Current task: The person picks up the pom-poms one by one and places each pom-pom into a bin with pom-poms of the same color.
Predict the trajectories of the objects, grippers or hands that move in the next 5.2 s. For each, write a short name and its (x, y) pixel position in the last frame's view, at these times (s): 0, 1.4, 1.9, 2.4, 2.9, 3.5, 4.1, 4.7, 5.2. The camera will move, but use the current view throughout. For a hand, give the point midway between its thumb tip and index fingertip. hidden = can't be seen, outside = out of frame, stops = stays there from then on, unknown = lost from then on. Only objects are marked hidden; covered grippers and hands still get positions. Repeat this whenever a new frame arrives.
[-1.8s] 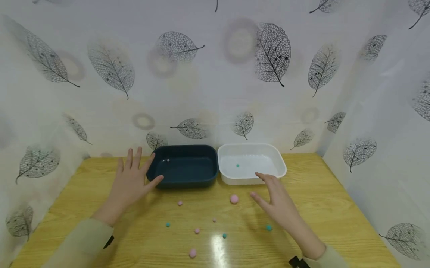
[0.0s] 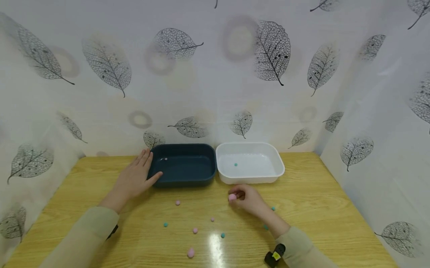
large pink pom-pom: (232, 197) (223, 186) (212, 170) (202, 159) (197, 158) (197, 160) (180, 167) stops
right hand: (230, 198) (219, 186) (209, 169) (199, 159) (195, 157) (195, 159) (199, 157) (205, 170) (207, 195)

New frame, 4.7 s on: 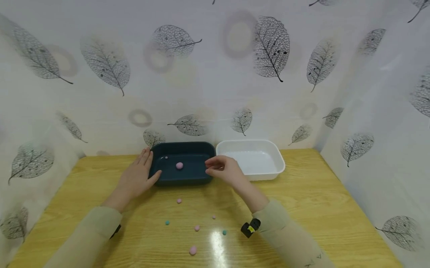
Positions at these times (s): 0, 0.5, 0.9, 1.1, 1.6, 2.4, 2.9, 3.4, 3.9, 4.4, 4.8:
tiny pink pom-pom: (214, 217) (214, 217) (214, 217) (214, 217) (214, 217) (214, 215) (213, 213) (212, 200) (209, 175) (204, 159) (201, 153)
right hand: (205, 168) (208, 193) (209, 205) (210, 207) (212, 211) (212, 216) (212, 215) (212, 202) (207, 177) (202, 162) (198, 154)

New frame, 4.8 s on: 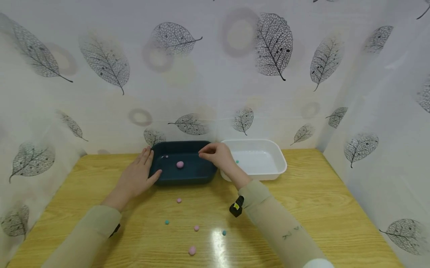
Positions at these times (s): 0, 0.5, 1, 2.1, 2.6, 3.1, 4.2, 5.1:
tiny pink pom-pom: (200, 154) (199, 152) (187, 157) stops
right hand: (198, 154) (199, 152) (199, 153) (202, 153) (200, 160) (195, 176) (193, 208) (195, 220)

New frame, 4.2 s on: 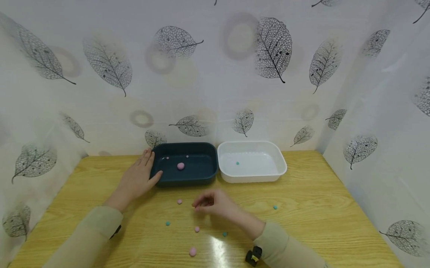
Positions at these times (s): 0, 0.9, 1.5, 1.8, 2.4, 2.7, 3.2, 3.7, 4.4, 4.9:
small pink pom-pom: (197, 229) (197, 229) (197, 229) (197, 229) (197, 229) (197, 229) (197, 227) (196, 222) (194, 197) (197, 175)
right hand: (194, 209) (195, 221) (195, 228) (194, 229) (194, 231) (194, 231) (194, 230) (194, 223) (192, 198) (194, 176)

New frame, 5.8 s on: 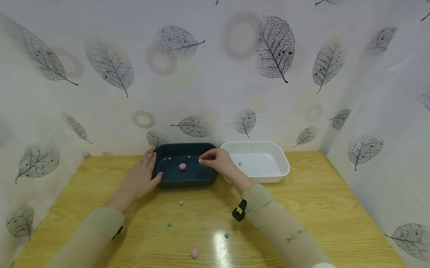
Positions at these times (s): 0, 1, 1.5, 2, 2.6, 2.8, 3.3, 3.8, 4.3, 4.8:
small pink pom-pom: (200, 160) (188, 172) (181, 179) stops
right hand: (199, 161) (202, 157) (202, 158) (199, 168) (192, 190) (190, 203) (191, 230) (191, 243) (190, 249) (190, 253)

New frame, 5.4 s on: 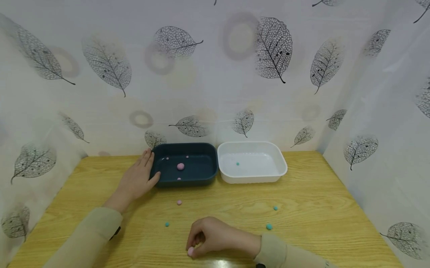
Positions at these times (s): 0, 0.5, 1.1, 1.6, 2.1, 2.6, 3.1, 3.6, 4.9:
medium pink pom-pom: (191, 252) (190, 247) (186, 236) (185, 216) (189, 193) (195, 176) (199, 165) (201, 158) (196, 177)
right hand: (188, 253) (188, 249) (183, 238) (183, 218) (187, 194) (192, 177) (197, 166) (199, 158) (201, 155)

